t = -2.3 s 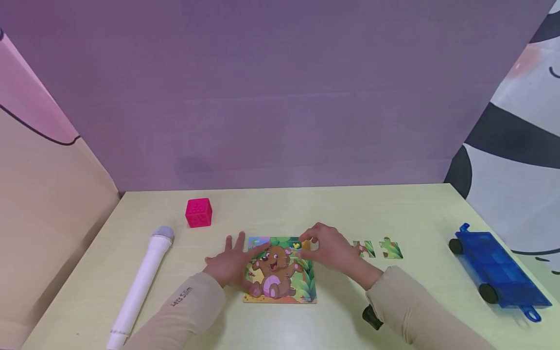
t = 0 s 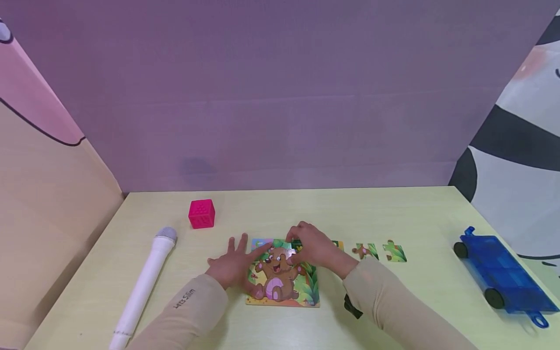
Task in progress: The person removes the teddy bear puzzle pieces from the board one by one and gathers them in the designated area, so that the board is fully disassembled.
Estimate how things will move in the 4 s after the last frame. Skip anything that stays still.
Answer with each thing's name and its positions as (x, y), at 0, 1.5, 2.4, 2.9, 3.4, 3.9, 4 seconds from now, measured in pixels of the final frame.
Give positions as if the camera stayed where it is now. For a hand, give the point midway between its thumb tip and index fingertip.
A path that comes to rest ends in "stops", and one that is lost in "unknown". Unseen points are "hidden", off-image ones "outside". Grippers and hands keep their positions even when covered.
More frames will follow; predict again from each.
puzzle piece with bear forehead: (283, 249) (284, 249) (282, 251) (286, 254) (287, 268) (289, 269) hidden
left hand: (276, 265) (277, 265) (283, 276) (281, 274) (274, 266) (272, 265) unknown
right hand: (299, 250) (299, 241) (298, 244) (303, 243) (303, 266) (307, 266) unknown

